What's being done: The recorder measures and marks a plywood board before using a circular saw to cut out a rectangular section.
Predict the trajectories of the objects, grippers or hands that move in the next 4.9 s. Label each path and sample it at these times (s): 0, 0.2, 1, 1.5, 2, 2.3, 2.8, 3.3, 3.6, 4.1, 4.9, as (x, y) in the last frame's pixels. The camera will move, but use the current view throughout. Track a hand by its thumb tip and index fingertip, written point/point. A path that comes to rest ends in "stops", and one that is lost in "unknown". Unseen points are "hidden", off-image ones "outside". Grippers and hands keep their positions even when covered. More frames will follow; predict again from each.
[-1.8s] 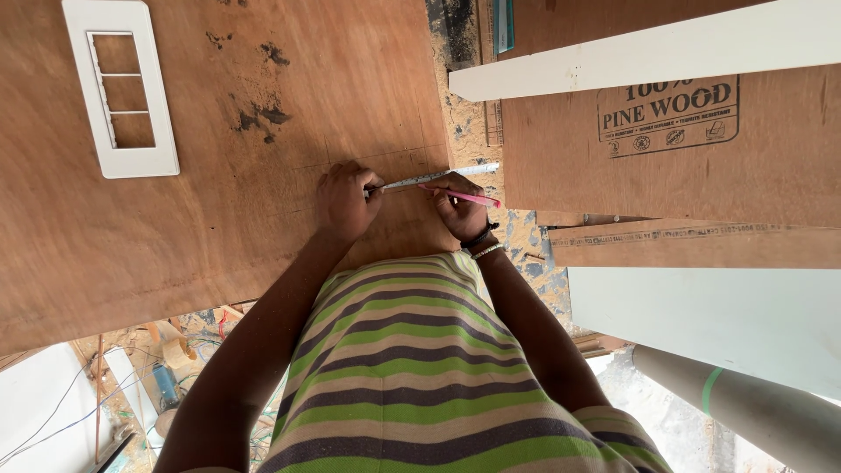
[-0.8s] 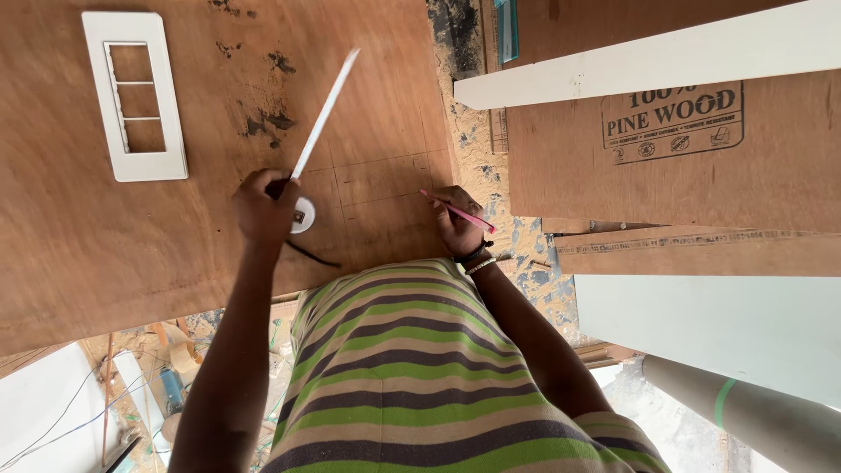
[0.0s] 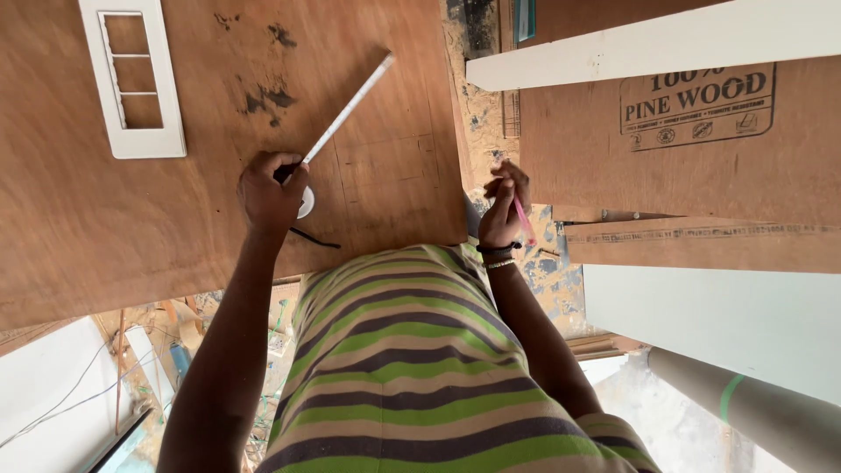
white and blue tape measure: (300, 194) (325, 210) (323, 205) (316, 203) (315, 212) stops
pink pencil: (520, 213) (519, 204) (496, 175) (491, 176) (509, 177) (452, 217) (427, 207) (428, 205) (428, 206) (422, 220) (436, 214)
left hand: (303, 170)/(297, 166) (337, 188)/(331, 182) (345, 199)/(337, 191) (325, 195)/(323, 192) (328, 202)/(320, 202) stops
right hand: (512, 185)/(499, 177) (519, 170)/(512, 154) (477, 161)/(478, 156) (476, 153)/(482, 150) (498, 153)/(499, 140) (437, 200)/(436, 187) (397, 199)/(394, 194) (398, 199)/(393, 196) (398, 200)/(392, 196) (395, 207)/(391, 199) (408, 204)/(403, 200)

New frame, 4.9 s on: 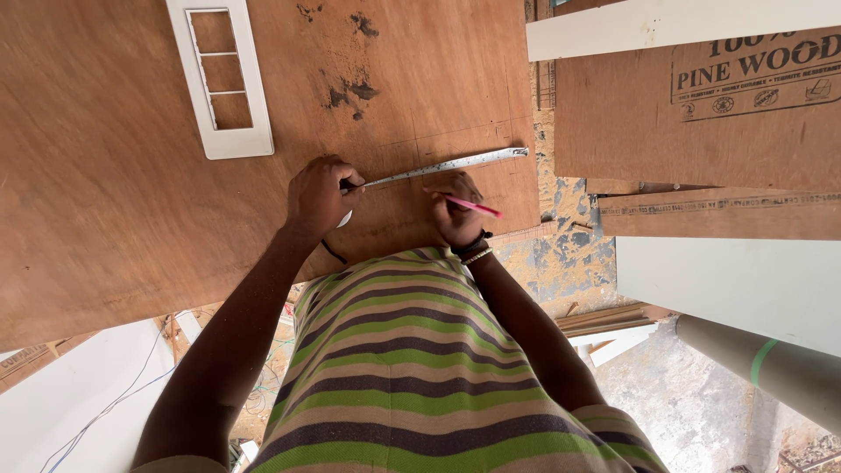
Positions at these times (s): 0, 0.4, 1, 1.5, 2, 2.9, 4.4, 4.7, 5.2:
white and blue tape measure: (347, 201) (342, 190) (346, 175) (347, 175) (345, 176) stops
pink pencil: (464, 202) (469, 203) (469, 202) (471, 202) (469, 201) (445, 177) (449, 179) stops
left hand: (362, 189)/(354, 188) (356, 175)/(353, 174) (361, 162)/(356, 159) stops
right hand: (436, 192)/(431, 188) (440, 194)/(437, 193) (440, 196)/(437, 194) (440, 195)/(437, 193) (440, 194)/(437, 192) (418, 167)/(414, 160) (422, 167)/(418, 160) stops

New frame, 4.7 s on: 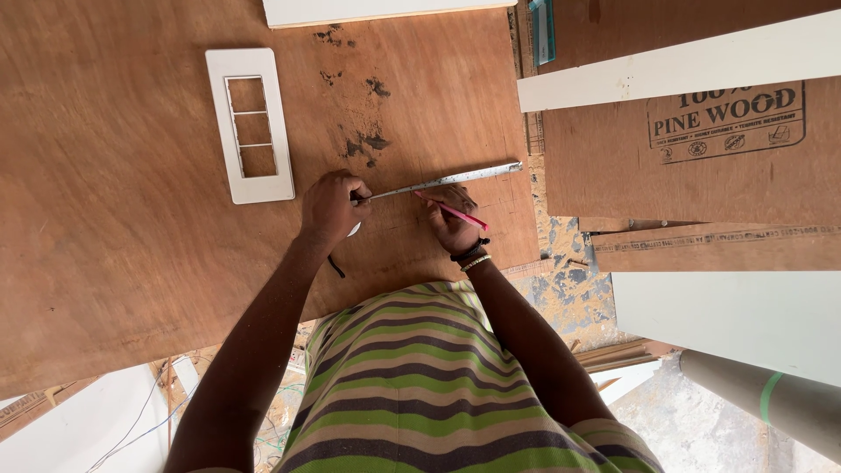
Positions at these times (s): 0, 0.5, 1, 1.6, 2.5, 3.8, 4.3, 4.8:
white and blue tape measure: (356, 215) (354, 219) (353, 220) (355, 220) (321, 312) (316, 252) (329, 285) (329, 285)
pink pencil: (452, 210) (455, 212) (452, 212) (463, 216) (464, 166) (573, 281) (694, 185) hidden
left hand: (367, 203)/(362, 200) (366, 202)/(362, 200) (367, 199)/(363, 199) (367, 199)/(363, 197) (304, 268)/(319, 278) (340, 222)/(320, 190) (335, 276)/(271, 265) (403, 281)/(352, 305)
right hand: (429, 200)/(422, 193) (429, 202)/(423, 197) (430, 203)/(423, 195) (441, 203)/(434, 198) (441, 167)/(433, 164) (567, 262)/(555, 246) (663, 186)/(644, 180) outside

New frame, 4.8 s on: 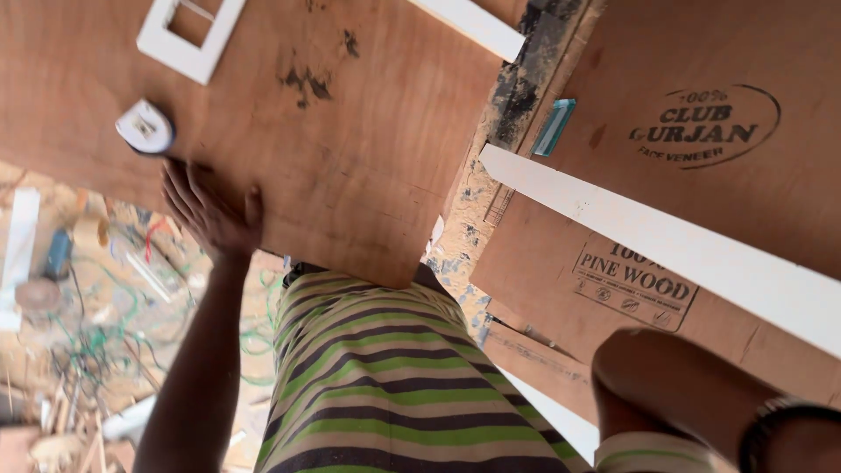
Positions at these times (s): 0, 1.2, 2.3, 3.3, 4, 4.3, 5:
short white laminated strip: (467, 20) outside (368, 139) (391, 230) (406, 206) (391, 206) (381, 203)
left hand: (258, 185)/(186, 161) (260, 193)/(195, 149) (267, 212)/(234, 143) (289, 178)/(291, 120) (308, 179)/(298, 124) (302, 166)/(284, 133) (293, 158)/(281, 139)
right hand: (712, 208)/(770, 172) (481, 70)/(524, 11) (318, 253)/(326, 250) (470, 308)/(487, 304) (498, 248)/(501, 235) (475, 229)/(475, 232) (471, 228)/(471, 230)

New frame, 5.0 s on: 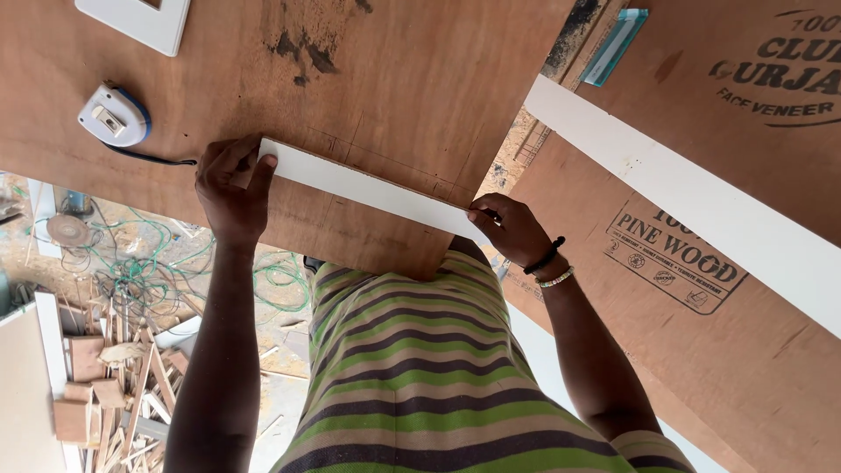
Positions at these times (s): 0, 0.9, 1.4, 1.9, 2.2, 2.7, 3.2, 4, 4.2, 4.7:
short white laminated strip: (374, 192) (381, 191) (385, 192) (385, 191) (384, 190) (382, 190) (382, 192) (417, 182) (424, 185) (517, 142)
left hand: (274, 157)/(259, 138) (281, 154)/(265, 136) (284, 157)/(268, 141) (281, 161)/(266, 145) (282, 162)/(267, 148) (278, 162)/(264, 147) (280, 163)/(264, 150) (310, 161)/(295, 145) (313, 163)/(298, 150) (364, 116)/(356, 98)
right hand: (470, 215)/(472, 213) (474, 212)/(477, 215) (473, 214)/(475, 216) (472, 212)/(474, 212) (472, 211)/(474, 211) (471, 212)/(474, 212) (473, 212)/(474, 211) (504, 195)/(513, 197) (499, 195)/(510, 197) (543, 200)/(548, 204)

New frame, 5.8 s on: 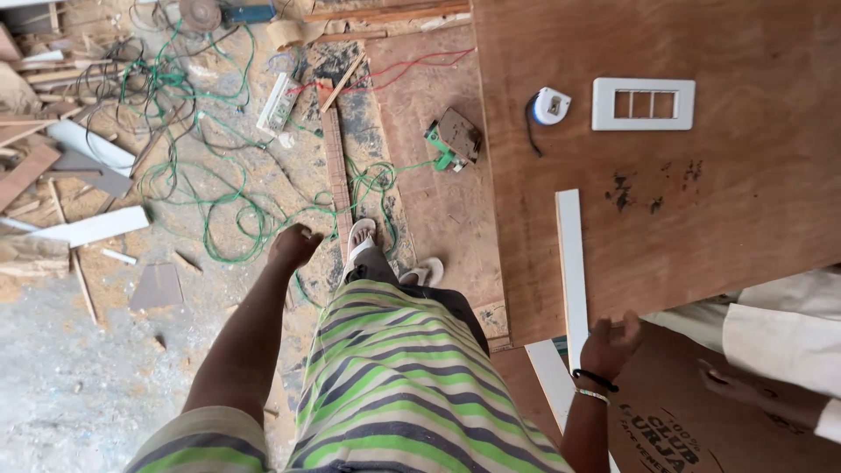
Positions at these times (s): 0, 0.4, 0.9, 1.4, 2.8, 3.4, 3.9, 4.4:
long wooden plank with saw cuts: (338, 184) (338, 184) (338, 184) (338, 184) (370, 225) (341, 252) (329, 252) hidden
green circular saw: (452, 141) (452, 141) (452, 141) (452, 141) (452, 141) (452, 141) (434, 102) (415, 91)
left hand: (321, 237)/(306, 236) (335, 231)/(308, 224) (218, 222)/(176, 218) (163, 127)/(141, 127) (402, 116)/(395, 123) (363, 85)/(359, 65) (434, 128)/(436, 121) (411, 105)/(405, 95)
right hand: (600, 318)/(624, 315) (398, 266)/(391, 255) (389, 261)/(390, 257) (307, 206)/(311, 208) (358, 237)/(376, 228) (326, 312)/(344, 306) (298, 323)/(317, 323) unknown

